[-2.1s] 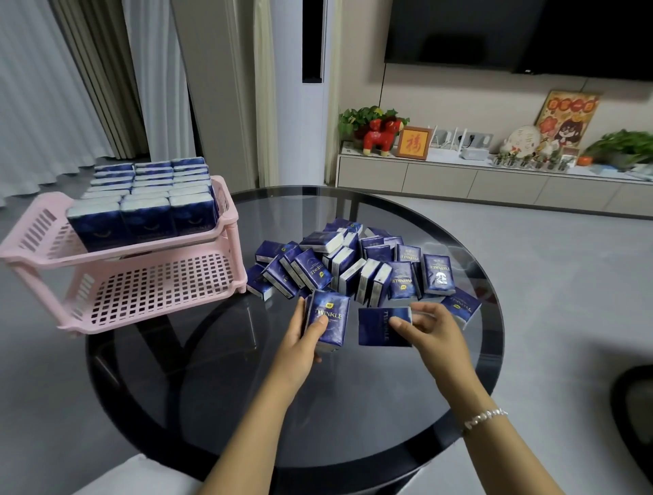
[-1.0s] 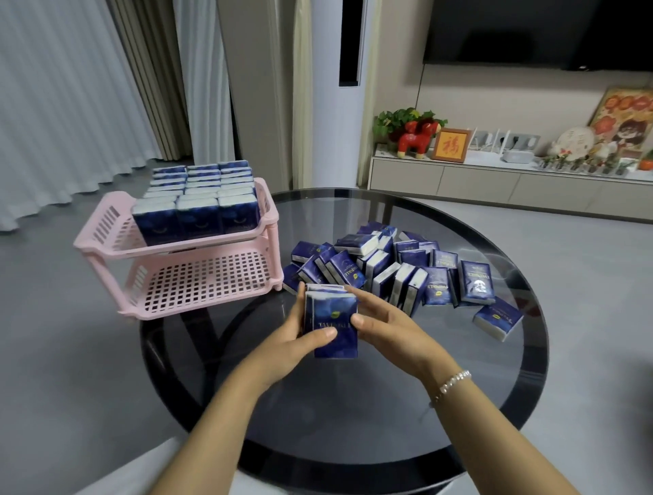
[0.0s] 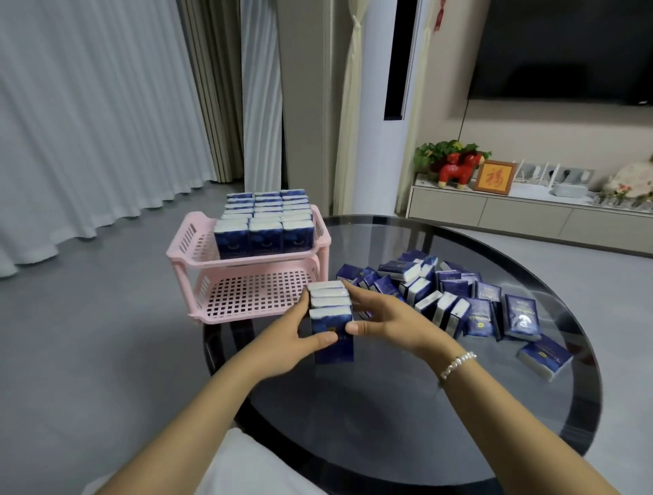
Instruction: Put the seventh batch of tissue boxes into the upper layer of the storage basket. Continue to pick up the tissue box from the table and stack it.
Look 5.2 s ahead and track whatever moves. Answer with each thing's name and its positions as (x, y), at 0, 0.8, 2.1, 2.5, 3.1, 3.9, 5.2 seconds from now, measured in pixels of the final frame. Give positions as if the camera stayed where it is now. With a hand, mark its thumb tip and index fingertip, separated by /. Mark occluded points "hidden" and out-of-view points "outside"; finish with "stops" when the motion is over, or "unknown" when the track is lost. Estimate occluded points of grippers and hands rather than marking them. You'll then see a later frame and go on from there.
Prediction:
stack of blue tissue packs: (330, 309) (199, 183) (213, 216) stops
blue tissue pack: (333, 335) (197, 201) (211, 230) stops
small stack of blue tissue packs: hidden hidden hidden hidden (360, 290) (377, 301) (316, 337)
blue tissue pack: hidden hidden hidden hidden (376, 284) (398, 308) (330, 314)
left hand: (342, 333)/(323, 281) (199, 189)/(190, 144) (206, 210)/(201, 187) (262, 208)/(273, 197) (356, 288)/(356, 276) (381, 293)/(378, 287) (315, 324)/(318, 309)
right hand: (346, 326)/(335, 280) (207, 190)/(213, 151) (216, 207)/(212, 190) (283, 209)/(275, 199) (382, 279)/(380, 265) (394, 296)/(389, 289) (335, 317)/(337, 313)

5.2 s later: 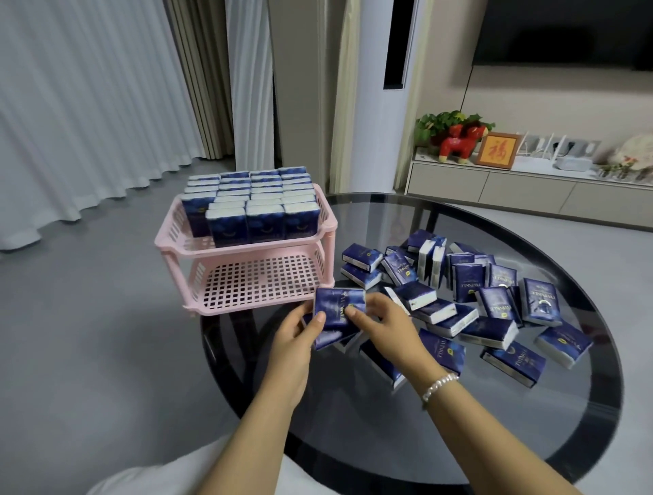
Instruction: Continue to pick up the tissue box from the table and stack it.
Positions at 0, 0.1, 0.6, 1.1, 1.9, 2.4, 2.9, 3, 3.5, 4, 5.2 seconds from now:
small stack of blue tissue packs: (326, 332) (323, 331) (329, 332) (306, 340) (294, 338) (293, 336) (301, 338) (302, 339) (325, 341) (319, 343) (316, 343)
blue tissue pack: (340, 306) (347, 298) (340, 316) (307, 352) (299, 336) (297, 333) hidden hidden hidden hidden hidden
blue tissue pack: (350, 340) (350, 340) hidden hidden (338, 329) (338, 318) (317, 329) (318, 330) (332, 338) (327, 340) hidden
blue tissue pack: (382, 365) (382, 365) (382, 365) (382, 365) (382, 365) (382, 365) (382, 365) (382, 365) (388, 370) (383, 367) (333, 344)
left hand: (323, 316)/(325, 300) (316, 319)/(319, 303) (310, 308)/(322, 317) (302, 362)/(296, 324) (294, 334)/(295, 323) (292, 331)/(293, 325) (301, 328)/(302, 327) (310, 328)/(311, 324) (327, 333)/(318, 329) (326, 335)/(311, 328) (326, 338)/(306, 326)
right hand: (345, 308)/(347, 303) (355, 299)/(356, 300) (348, 299)/(340, 300) (312, 345)/(311, 304) (337, 331)/(338, 296) (343, 304)/(342, 302) (318, 314)/(305, 314) (319, 316)/(305, 311) (386, 355)/(392, 334) (376, 347)/(377, 331) (335, 342)/(350, 343)

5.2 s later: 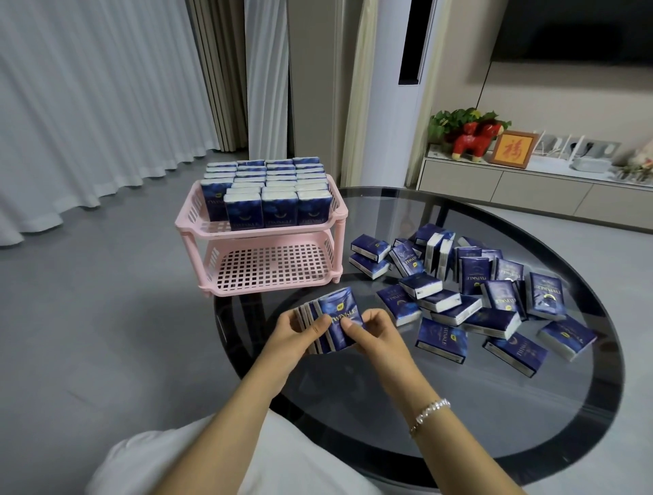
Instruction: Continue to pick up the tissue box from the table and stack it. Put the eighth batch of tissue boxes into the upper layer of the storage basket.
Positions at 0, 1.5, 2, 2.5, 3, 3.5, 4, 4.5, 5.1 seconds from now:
small stack of blue tissue packs: (322, 324) (266, 271) (196, 195) (205, 185) (210, 192) (211, 194) (212, 204) (217, 209) (211, 207)
blue tissue pack: (340, 316) (231, 304) (112, 195) (139, 170) (138, 182) (141, 188) (132, 166) (166, 173) (220, 219)
left hand: (333, 317)/(314, 309) (277, 305)/(263, 242) (197, 218)/(183, 172) (206, 208)/(196, 165) (213, 220)/(206, 172) (196, 190)/(209, 178) (193, 188)/(198, 177) (204, 204)/(210, 186) (264, 247)/(261, 229)
right hand: (341, 323)/(355, 325) (284, 287)/(272, 244) (207, 207)/(204, 171) (200, 195)/(209, 171) (214, 221)/(209, 189) (220, 235)/(226, 206) (238, 223)/(241, 201) (247, 219)/(253, 195) (280, 242)/(286, 219)

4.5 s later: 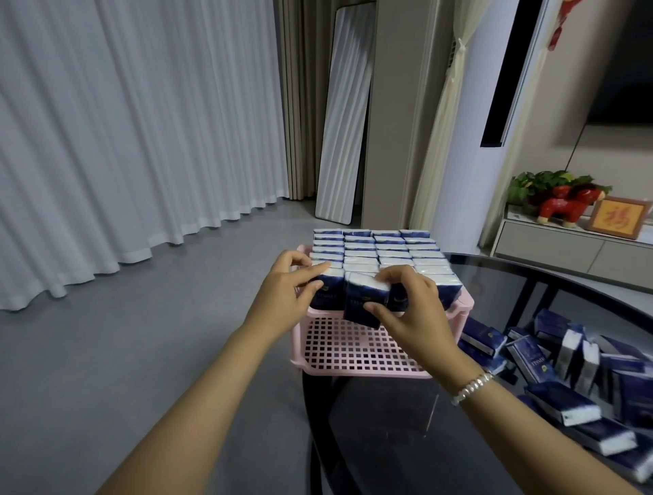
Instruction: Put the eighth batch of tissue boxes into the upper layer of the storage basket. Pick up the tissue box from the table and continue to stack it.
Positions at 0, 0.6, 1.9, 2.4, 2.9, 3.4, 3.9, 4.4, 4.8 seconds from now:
blue tissue pack: (365, 299) (407, 345) (461, 428) (509, 468) (511, 433) (508, 426) (529, 434) (521, 435) (516, 433)
blue tissue pack: hidden hidden (526, 433) (524, 451) (509, 414) (516, 420) (535, 436) (525, 435) (520, 433)
blue tissue pack: (563, 403) (563, 403) (563, 403) (563, 403) (553, 391) (553, 405) (528, 420) (520, 423) (513, 423)
left hand: (316, 280)/(323, 261) (384, 341)/(378, 316) (454, 403)/(461, 409) (516, 434)/(523, 446) (495, 403)/(500, 393) (512, 418)/(494, 400) (546, 428)/(517, 416) (529, 428)/(506, 418) (523, 427)/(503, 414)
right hand: (365, 304)/(375, 279) (410, 341)/(421, 316) (522, 467)/(519, 395) (553, 477)/(522, 403) (563, 393)/(573, 378) (577, 406)/(569, 382) (555, 426)/(536, 409) outside/(608, 463) outside/(589, 464)

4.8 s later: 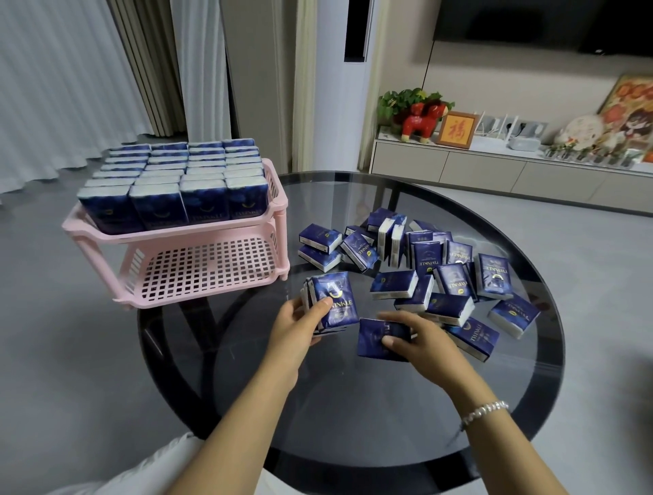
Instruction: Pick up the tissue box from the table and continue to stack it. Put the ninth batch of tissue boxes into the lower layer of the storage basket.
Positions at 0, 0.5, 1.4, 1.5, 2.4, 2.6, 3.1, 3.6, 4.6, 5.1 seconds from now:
blue tissue pack: (326, 305) (321, 311) (298, 294) (299, 294) (237, 247) hidden hidden hidden hidden hidden
blue tissue pack: (330, 304) (326, 310) (298, 307) (299, 306) (241, 252) hidden hidden hidden hidden hidden
blue tissue pack: (335, 300) (334, 308) (300, 321) (302, 320) (243, 260) hidden hidden hidden hidden hidden
blue tissue pack: (384, 339) (362, 309) (305, 346) (306, 346) (245, 285) (248, 263) (253, 244) (256, 244) stops
left hand: (328, 299)/(320, 294) (337, 306)/(329, 294) (310, 363)/(275, 286) (311, 359)/(266, 286) (262, 296)/(228, 248) (261, 272)/(235, 241) (261, 253)/(250, 229) (265, 250)/(257, 228) (320, 255)/(321, 249) (328, 234)/(324, 224)
right hand: (381, 337)/(378, 313) (364, 285)/(355, 271) (320, 353)/(311, 280) (323, 353)/(314, 279) (281, 267)/(291, 250) (281, 264)/(278, 258) (282, 263)/(279, 257) (281, 263)/(279, 255) (354, 247)/(353, 239) (348, 257)/(364, 252)

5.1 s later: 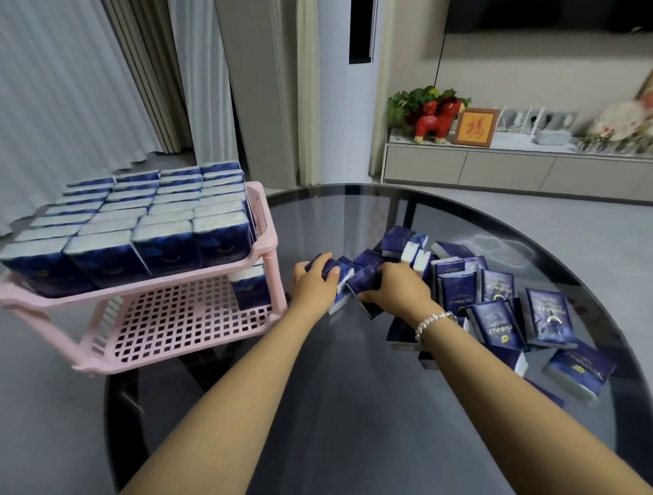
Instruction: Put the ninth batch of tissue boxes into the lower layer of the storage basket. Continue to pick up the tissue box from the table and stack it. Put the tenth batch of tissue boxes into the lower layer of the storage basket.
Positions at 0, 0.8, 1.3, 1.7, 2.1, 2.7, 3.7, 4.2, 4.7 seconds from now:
pair of blue tissue packs: (333, 279) (348, 403) (340, 418) (340, 418) (340, 418) (336, 430) (280, 383) (236, 317) (245, 289)
blue tissue pack: (367, 288) (379, 373) (339, 381) (341, 365) (333, 372) (338, 397) (298, 403) (249, 342) (251, 304)
left hand: (333, 266)/(329, 252) (329, 362)/(346, 345) (321, 359)/(329, 352) (314, 344)/(325, 327) (317, 368)/(317, 339) (322, 382)/(330, 371) (294, 422)/(278, 346) (250, 350)/(227, 300) (254, 309)/(233, 271)
right hand: (358, 294)/(377, 287) (380, 340)/(370, 348) (356, 366)/(355, 394) (359, 356)/(352, 369) (355, 363)/(348, 351) (356, 394)/(347, 398) (305, 403)/(283, 342) (265, 310)/(275, 285) (276, 303)/(268, 290)

